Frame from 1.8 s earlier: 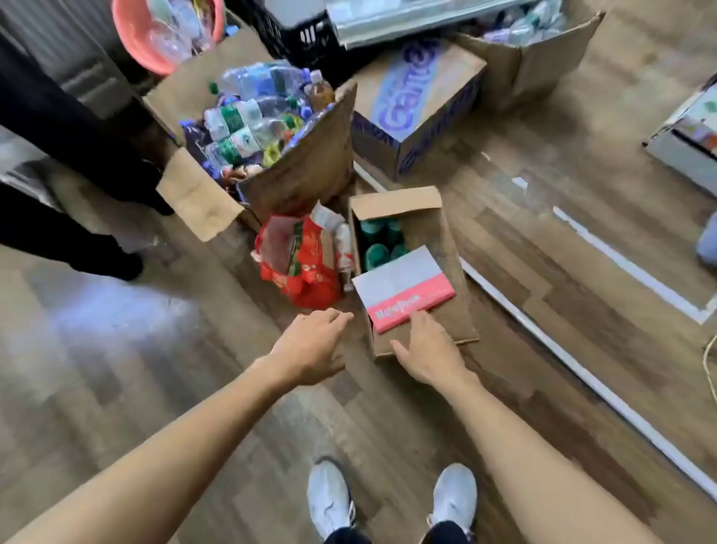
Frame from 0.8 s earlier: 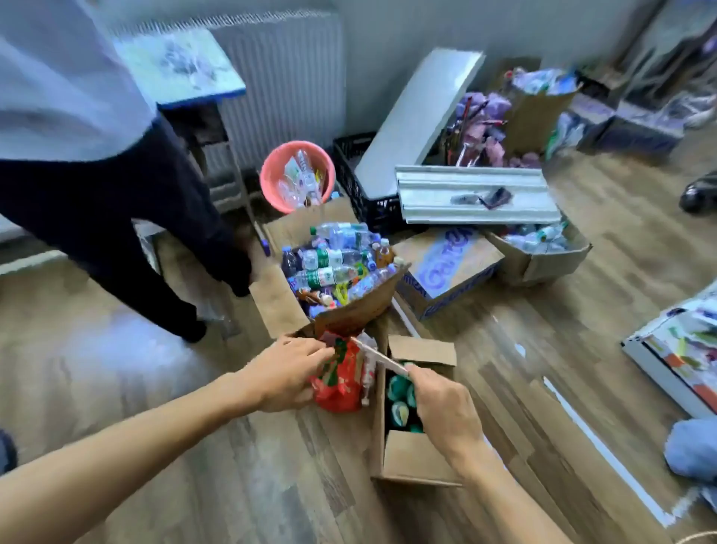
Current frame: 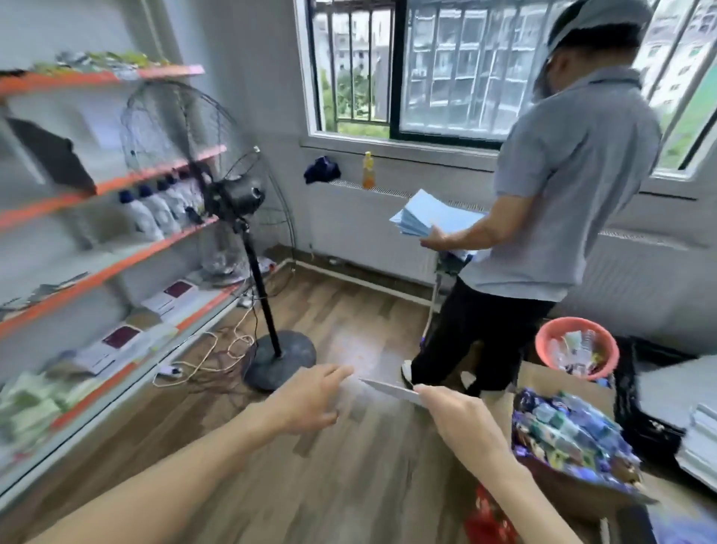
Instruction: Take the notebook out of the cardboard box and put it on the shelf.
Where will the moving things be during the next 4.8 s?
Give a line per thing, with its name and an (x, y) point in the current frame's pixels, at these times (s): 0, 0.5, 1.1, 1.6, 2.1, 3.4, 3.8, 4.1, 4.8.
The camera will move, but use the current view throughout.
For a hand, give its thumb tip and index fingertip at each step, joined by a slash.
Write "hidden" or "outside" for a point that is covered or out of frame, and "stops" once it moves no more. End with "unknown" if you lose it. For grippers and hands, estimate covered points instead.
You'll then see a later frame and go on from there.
red and white notebook: (392, 390) (209, 494) (31, 477) outside outside outside outside outside outside
left hand: (338, 412)/(354, 369) outside/(157, 502) outside outside outside outside outside outside outside
right hand: (439, 429)/(417, 396) (250, 486)/(233, 477) (41, 446)/(51, 447) outside outside outside outside outside outside

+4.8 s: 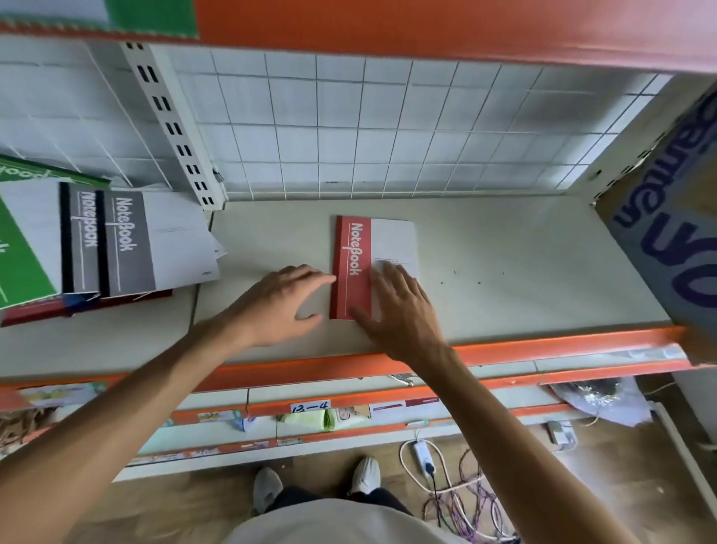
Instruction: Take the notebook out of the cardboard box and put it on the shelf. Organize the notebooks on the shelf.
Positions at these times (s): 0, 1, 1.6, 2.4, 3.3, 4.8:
red and white notebook: (375, 265) (574, 247) (574, 236) (574, 236) (574, 236) hidden
grey and white notebook: (160, 241) (160, 241) (160, 241) (160, 241) (144, 237) (137, 253)
green and white notebook: (22, 241) (22, 241) (22, 241) (22, 241) (22, 241) outside
left hand: (323, 313)/(334, 274) (480, 274)/(496, 240) (364, 258)/(370, 211) outside outside/(20, 250) (24, 276)/(25, 273)
right hand: (352, 305)/(374, 267) (570, 272)/(578, 261) (449, 246)/(447, 222) (30, 284)/(29, 242) (148, 293)/(126, 258) (74, 333)/(59, 282)

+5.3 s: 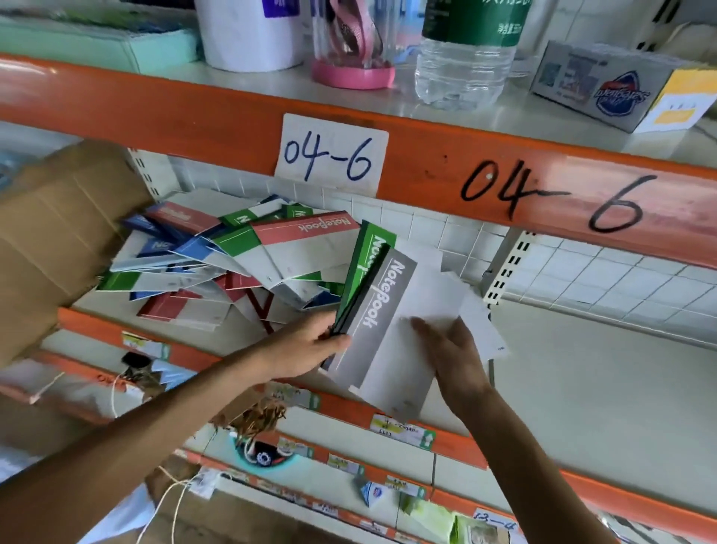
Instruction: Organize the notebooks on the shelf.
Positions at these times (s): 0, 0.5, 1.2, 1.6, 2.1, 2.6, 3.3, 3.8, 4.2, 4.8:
grey and white notebook: (398, 331) (337, 252) (330, 256) (297, 264) (259, 251) (300, 255) (315, 262) (302, 270) (304, 271) (297, 279)
stack of green and white notebooks: hidden (301, 283) (292, 297) (272, 282) (247, 264) (294, 280) (294, 275) (280, 276) (278, 275) (266, 282)
left hand: (358, 338)/(370, 319) (280, 238)/(263, 232) (243, 265)/(253, 254) (247, 238)/(239, 240) (227, 221)/(225, 211) (265, 222)/(263, 204) (260, 239)/(253, 237) (251, 244)/(232, 234) (256, 250)/(236, 236) (247, 255)/(236, 236)
right hand: (411, 314)/(415, 320) (349, 266)/(350, 269) (319, 261)/(340, 243) (286, 269)/(321, 240) (353, 272)/(381, 276) (362, 280)/(374, 281) (324, 262)/(349, 260) (307, 262)/(336, 247) (291, 263)/(321, 256) (309, 267)/(307, 261)

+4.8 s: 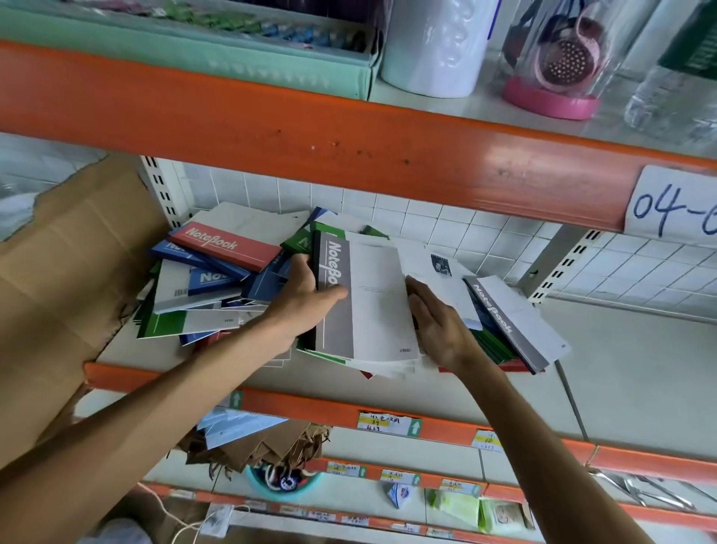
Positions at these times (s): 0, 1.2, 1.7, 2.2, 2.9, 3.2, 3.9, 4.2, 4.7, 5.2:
grey and white notebook: (365, 299) (359, 253) (470, 344) outside outside outside outside outside outside outside
stack of green and white notebooks: (363, 311) (357, 268) (461, 350) outside outside outside outside outside outside outside
left hand: (344, 284)/(324, 263) (342, 238)/(331, 212) (441, 305)/(439, 306) (684, 374)/(688, 384) outside outside outside outside outside outside
right hand: (410, 290)/(396, 282) (380, 246)/(390, 242) (524, 348)/(525, 358) outside outside outside outside outside outside outside

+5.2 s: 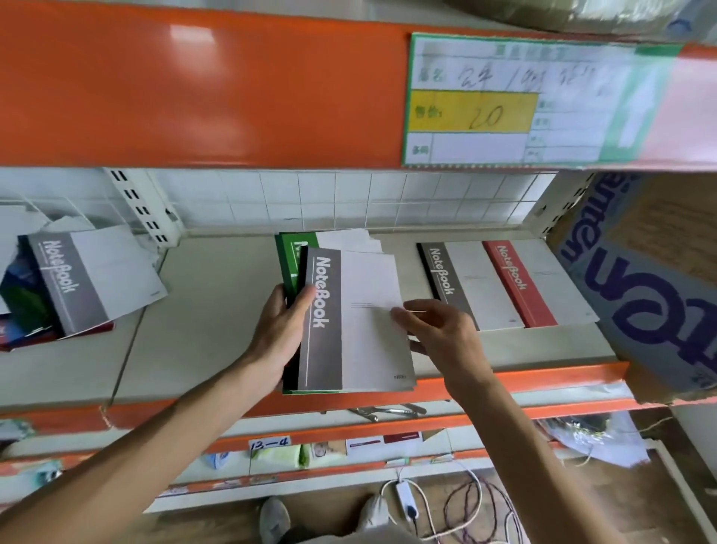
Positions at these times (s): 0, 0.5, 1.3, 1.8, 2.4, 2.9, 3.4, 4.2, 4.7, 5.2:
grey and white notebook: (354, 321) (437, 293) (471, 280) stops
green and white notebook: hidden (330, 300) (322, 304) (319, 307) (337, 315) (392, 299) (396, 289) (414, 289) stops
red and white notebook: hidden hidden hidden hidden (269, 322) (271, 308) (267, 315) (285, 317) (364, 315) (523, 284)
stack of green and white notebooks: (339, 313) (333, 331) (324, 333) (319, 337) (309, 342) (270, 344) (265, 345) (281, 347) (278, 329) (341, 310)
left hand: (312, 284)/(313, 286) (291, 280)/(301, 280) (279, 286)/(292, 285) (273, 289)/(291, 296) (285, 296)/(286, 298) (228, 293)/(236, 290) (224, 296)/(236, 297) (226, 297)/(253, 307) (259, 297)/(256, 302) (310, 278)/(319, 272)
right hand: (396, 306)/(400, 309) (466, 291)/(474, 287) (437, 312)/(453, 282) (440, 313)/(450, 283) (371, 319)/(377, 321) (407, 306)/(423, 293) (361, 340)/(383, 292) (341, 335)/(346, 335) (398, 330)/(404, 326) (553, 282)/(562, 273)

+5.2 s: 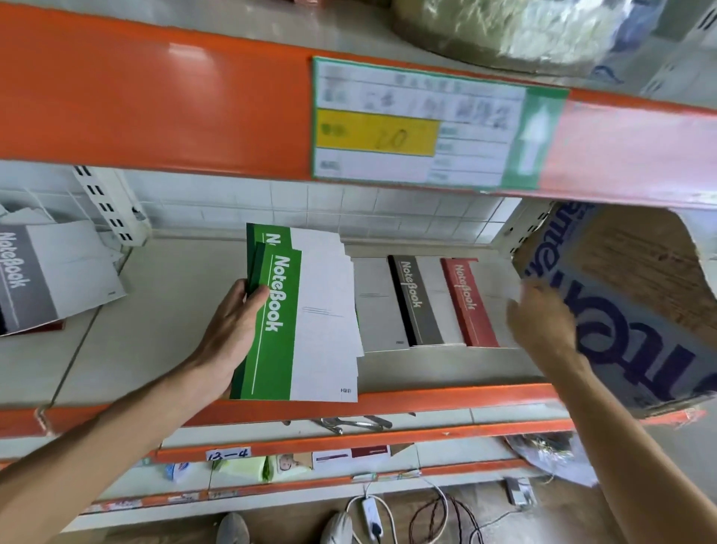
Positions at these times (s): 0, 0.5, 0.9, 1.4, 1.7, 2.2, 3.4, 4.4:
red and white notebook: (484, 302) (504, 296) stops
stack of green and white notebooks: (298, 319) (336, 318) (336, 319) (320, 322) (326, 323) (324, 321) (321, 322) (292, 321)
left hand: (268, 285)/(278, 279) (306, 284)/(317, 285) (307, 288)/(318, 289) (292, 289)/(295, 286) (300, 289)/(303, 285) (297, 287)/(299, 285) (295, 287)/(298, 285) (264, 287)/(269, 285)
right hand: (512, 301)/(521, 293) (477, 314)/(482, 299) (476, 317)/(482, 298) (452, 321)/(463, 298) (448, 323)/(460, 299) (453, 320)/(466, 297) (463, 313)/(466, 293) (432, 329)/(437, 306)

